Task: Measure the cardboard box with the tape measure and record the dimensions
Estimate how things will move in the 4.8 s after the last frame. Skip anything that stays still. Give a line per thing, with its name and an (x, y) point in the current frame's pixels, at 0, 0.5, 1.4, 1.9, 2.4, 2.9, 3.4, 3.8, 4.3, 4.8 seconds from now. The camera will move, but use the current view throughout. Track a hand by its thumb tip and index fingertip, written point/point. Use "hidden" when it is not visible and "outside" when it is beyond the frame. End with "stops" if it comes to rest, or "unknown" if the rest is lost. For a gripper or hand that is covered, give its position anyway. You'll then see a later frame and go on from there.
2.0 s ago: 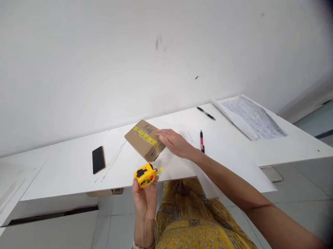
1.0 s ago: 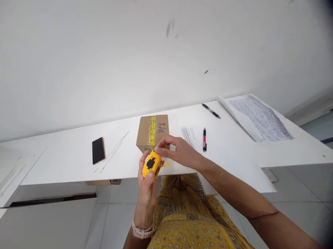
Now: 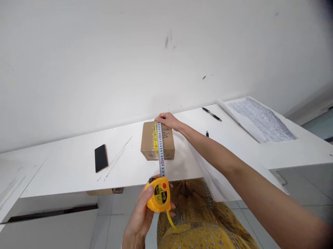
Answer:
cardboard box with yellow tape: (157, 140) (157, 140) (157, 140) (157, 139) (161, 143) (161, 143) (161, 143) (161, 143) (162, 146) (157, 142)
yellow tape measure: (159, 194) (157, 169) (155, 166) (136, 164) (140, 170) (135, 161) (136, 164) (134, 169) (136, 167) (157, 179)
left hand: (152, 185)/(162, 176) (149, 162)/(160, 159) (149, 161)/(154, 156) (132, 164)/(135, 155) (135, 164)/(148, 157) (133, 153)/(146, 152) (134, 159)/(146, 155) (132, 166)/(143, 158) (131, 168)/(138, 153) (156, 181)/(154, 164)
right hand: (155, 120)/(158, 123) (154, 120)/(158, 123) (157, 113)/(158, 120) (174, 122)/(166, 122) (179, 112)/(169, 117) (177, 124)/(168, 125) (174, 131)/(166, 130) (181, 129)/(174, 121) (170, 134)/(168, 131) (162, 121)/(155, 120)

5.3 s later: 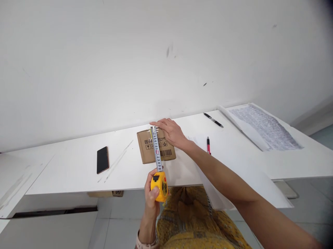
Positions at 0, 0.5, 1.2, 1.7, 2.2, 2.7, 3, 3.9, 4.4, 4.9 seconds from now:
yellow tape measure: (159, 187) (163, 180) (152, 194) (190, 200) (203, 146) (196, 155) (195, 156) stops
red and black pen: (209, 146) (209, 146) (209, 146) (209, 146) (209, 146) (214, 138) (226, 135) (217, 141) stops
left hand: (158, 188)/(158, 172) (165, 183)/(162, 168) (153, 204)/(147, 178) (191, 212)/(190, 181) (207, 153)/(205, 139) (198, 162)/(199, 148) (200, 165)/(198, 149) stops
right hand: (164, 126)/(150, 124) (162, 126)/(150, 126) (154, 153)/(151, 148) (224, 156)/(213, 155) (217, 140)/(217, 142) (213, 137)/(207, 134) (213, 133)/(213, 140) (203, 141)/(209, 146) stops

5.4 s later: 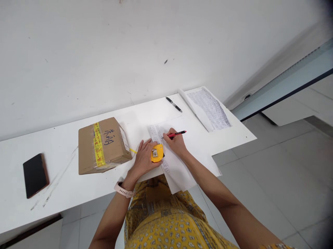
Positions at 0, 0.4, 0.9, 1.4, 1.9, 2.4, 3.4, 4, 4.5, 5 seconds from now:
cardboard box with yellow tape: (104, 146) (104, 146) (104, 146) (104, 146) (104, 146) (104, 146) (104, 146) (104, 146) (104, 146) (114, 153)
yellow tape measure: (157, 153) (157, 153) (157, 153) (157, 153) (158, 173) (135, 235) (115, 235) (115, 229) (77, 220) (76, 220)
red and black pen: (175, 134) (176, 134) (175, 134) (180, 134) (169, 157) stops
left hand: (160, 160)/(159, 144) (161, 160)/(159, 144) (161, 161)/(159, 144) (160, 161)/(159, 144) (167, 184)/(159, 161) outside/(134, 200) (108, 227)/(121, 202) (107, 223)/(119, 196) (80, 221)/(78, 196) (75, 228)/(80, 196)
right hand: (163, 134)/(170, 139) (164, 134)/(170, 138) (165, 133)/(171, 138) (168, 131)/(171, 135) (170, 151)/(162, 147) (117, 149)/(118, 147) (92, 128)/(104, 129) (95, 128)/(105, 129) (126, 124)/(122, 126) (119, 162)/(116, 138)

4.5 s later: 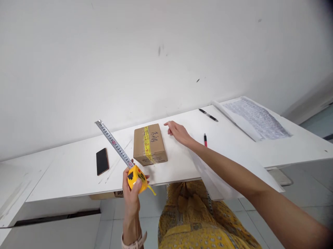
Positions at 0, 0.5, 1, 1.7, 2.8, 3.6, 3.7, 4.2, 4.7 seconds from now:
cardboard box with yellow tape: (150, 145) (156, 146) (157, 147) (156, 148) (160, 149) (165, 152) (165, 152) (164, 149) (161, 156)
yellow tape measure: (137, 179) (137, 177) (122, 180) (118, 174) (143, 186) (168, 213) (169, 213) (172, 216) (157, 214)
left hand: (140, 177)/(135, 167) (139, 178)/(138, 165) (121, 182)/(134, 171) (116, 175)/(131, 169) (144, 188)/(145, 171) (175, 216)/(174, 191) (176, 217)/(175, 193) (179, 220)/(178, 196) (158, 220)/(158, 193)
right hand: (168, 122)/(163, 127) (163, 148)/(160, 133) (174, 141)/(169, 128) (165, 154)/(160, 139) (173, 152)/(171, 136) (170, 141)/(166, 130) (170, 140)/(165, 128) (170, 135)/(160, 131) (167, 151)/(161, 141)

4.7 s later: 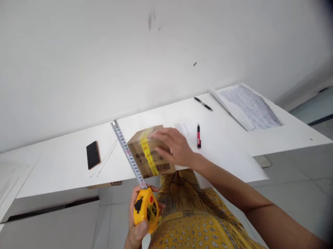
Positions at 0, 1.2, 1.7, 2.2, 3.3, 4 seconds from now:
cardboard box with yellow tape: (151, 152) (136, 141) stops
yellow tape measure: (146, 210) (180, 152) (170, 137) (169, 141) stops
red and black pen: (199, 136) (200, 133) (208, 123) (205, 127) stops
left hand: (146, 220)/(148, 189) (188, 156)/(175, 135) (179, 142)/(178, 131) (199, 175)/(196, 142) (203, 171)/(196, 142) unknown
right hand: (157, 147)/(150, 136) (198, 128)/(203, 132) (210, 120)/(204, 118) (197, 122)/(192, 126) (192, 131)/(197, 134) (192, 131)/(199, 134)

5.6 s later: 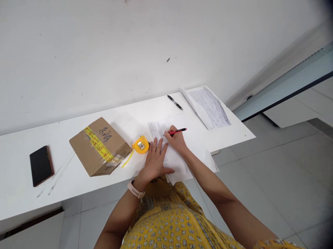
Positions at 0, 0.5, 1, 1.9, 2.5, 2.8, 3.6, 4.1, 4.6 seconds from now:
yellow tape measure: (141, 145) (141, 145) (148, 148) (134, 215) (141, 208) (139, 204) outside (90, 243) (52, 178)
red and black pen: (175, 131) (179, 134) (176, 140) (173, 145) (171, 149) stops
left hand: (173, 172)/(168, 144) (172, 170)/(168, 147) (154, 152)/(144, 138) (129, 225)/(130, 183) (135, 207)/(135, 182) (131, 204)/(135, 182) outside/(112, 244) outside/(108, 203) (39, 176)/(61, 162)
right hand: (165, 133)/(171, 135) (173, 130)/(172, 129) (176, 135)/(170, 132) (69, 134)/(75, 132) (76, 140)/(91, 139) (73, 137)/(91, 138) (132, 144)/(126, 135) (132, 166)/(135, 161) (109, 146)/(119, 146)

